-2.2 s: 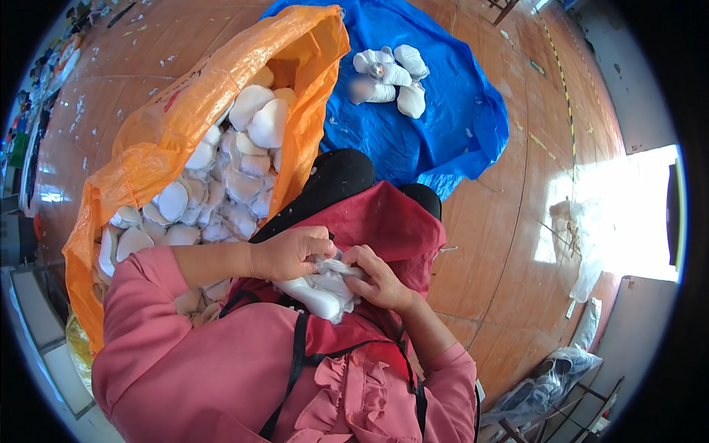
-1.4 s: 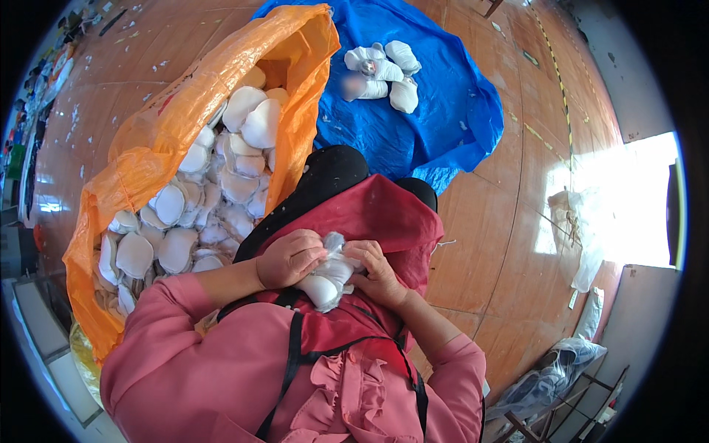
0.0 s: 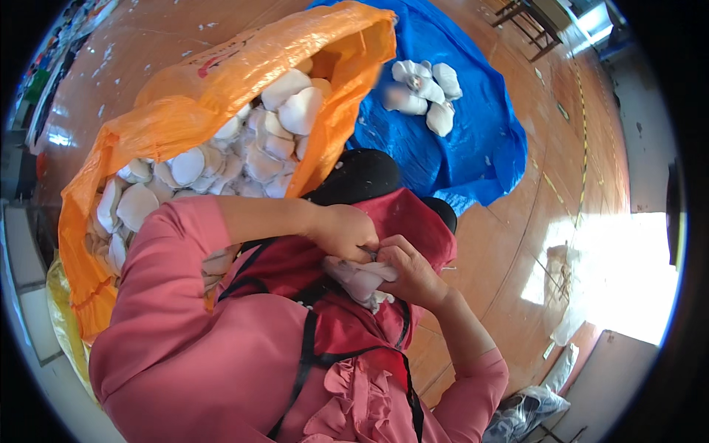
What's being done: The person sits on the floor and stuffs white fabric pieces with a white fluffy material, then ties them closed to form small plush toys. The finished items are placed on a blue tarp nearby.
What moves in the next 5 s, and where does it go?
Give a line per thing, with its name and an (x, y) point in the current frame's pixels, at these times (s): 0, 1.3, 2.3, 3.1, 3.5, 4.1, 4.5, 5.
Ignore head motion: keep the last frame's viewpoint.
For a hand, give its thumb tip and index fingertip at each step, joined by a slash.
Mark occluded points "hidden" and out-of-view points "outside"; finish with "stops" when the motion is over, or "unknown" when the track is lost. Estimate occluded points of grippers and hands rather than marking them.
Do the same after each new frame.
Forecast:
white and gray fabric plush toy: (360, 278) (353, 267) (363, 272) (377, 272) (372, 264) (361, 257) (359, 259) (354, 260)
left hand: (363, 263)/(355, 257) (356, 244)/(354, 248) (346, 289)/(369, 246) (370, 286)/(376, 251) (360, 262)/(363, 236) (347, 254)/(356, 235) (347, 272)/(357, 247) (353, 261)/(356, 238)
right hand: (377, 285)/(381, 261) (366, 277)/(376, 261) (366, 274)/(376, 269) (378, 269)/(383, 259) (384, 273)/(377, 253) (363, 264)/(371, 247) (352, 262)/(362, 248) (342, 266)/(361, 254)

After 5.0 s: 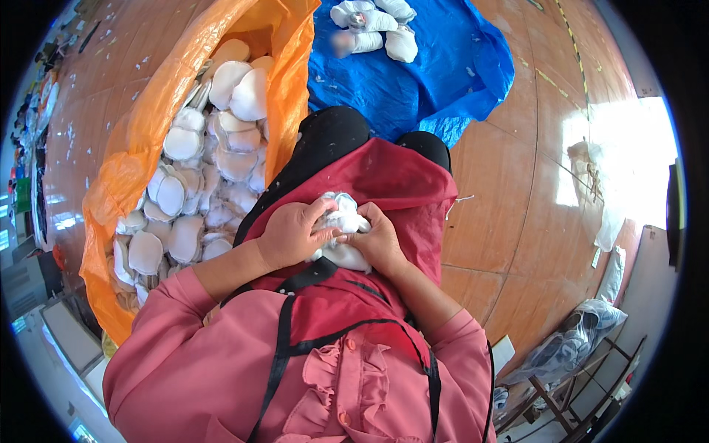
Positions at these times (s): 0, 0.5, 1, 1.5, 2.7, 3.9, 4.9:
white and gray fabric plush toy: (342, 230) (346, 231) (348, 235) (349, 236) (345, 237) (346, 237) (361, 243)
left hand: (337, 233)/(332, 208) (342, 232)/(338, 204) (339, 239)/(335, 215) (342, 241)/(338, 215) (340, 237)/(333, 220) (331, 237)/(335, 218) (354, 270)/(377, 228)
right hand: (334, 239)/(351, 219) (339, 242)/(358, 220) (351, 236)/(357, 222) (355, 237)/(361, 221) (350, 237)/(357, 227) (361, 249)/(367, 235) (375, 249)/(384, 240)

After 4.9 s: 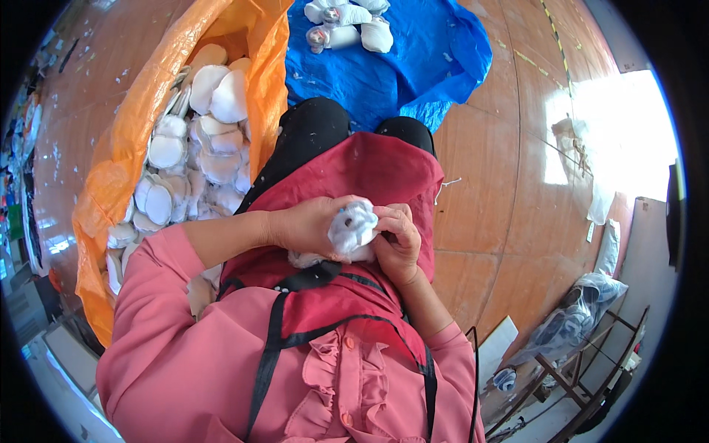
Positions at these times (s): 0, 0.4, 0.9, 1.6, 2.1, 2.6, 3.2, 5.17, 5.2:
white and gray fabric plush toy: (350, 230) (314, 171) (322, 187) (316, 189) (322, 195) (317, 196) (315, 190) (367, 237) (367, 236)
left hand: (345, 258)/(364, 213) (301, 167)/(314, 141) (310, 173)/(309, 162) (300, 185)/(314, 162) (305, 185)/(318, 168) (307, 188)/(326, 169) (306, 185)/(312, 165) (362, 243)/(346, 223) (364, 244)/(347, 221)
right hand: (365, 235)/(373, 224) (333, 187)/(338, 168) (332, 173)/(336, 170) (336, 189)/(342, 184) (334, 182)/(341, 193) (324, 184)/(326, 190) (336, 186)/(344, 195) (381, 184)/(376, 189) (380, 184)/(375, 190)

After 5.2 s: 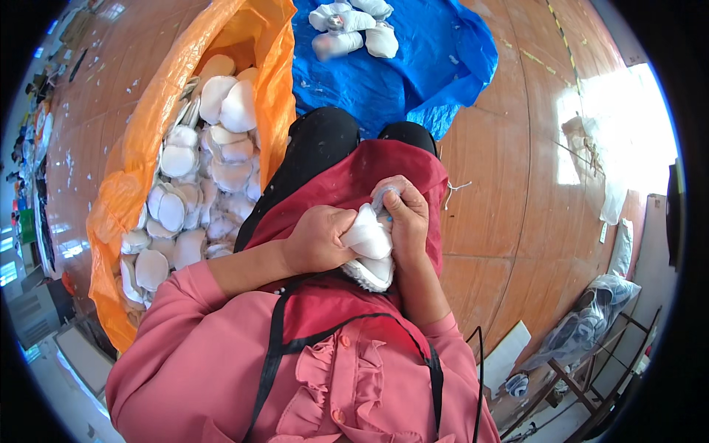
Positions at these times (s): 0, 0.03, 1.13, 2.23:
white and gray fabric plush toy: (371, 244) (371, 242) (351, 252) (348, 261)
left hand: (367, 250)/(351, 230) (369, 251)/(352, 228) (347, 233)/(317, 231) (334, 250)/(326, 243)
right hand: (384, 191)/(380, 196) (383, 191)/(379, 197) (382, 202)/(376, 208) (354, 197)/(352, 207)

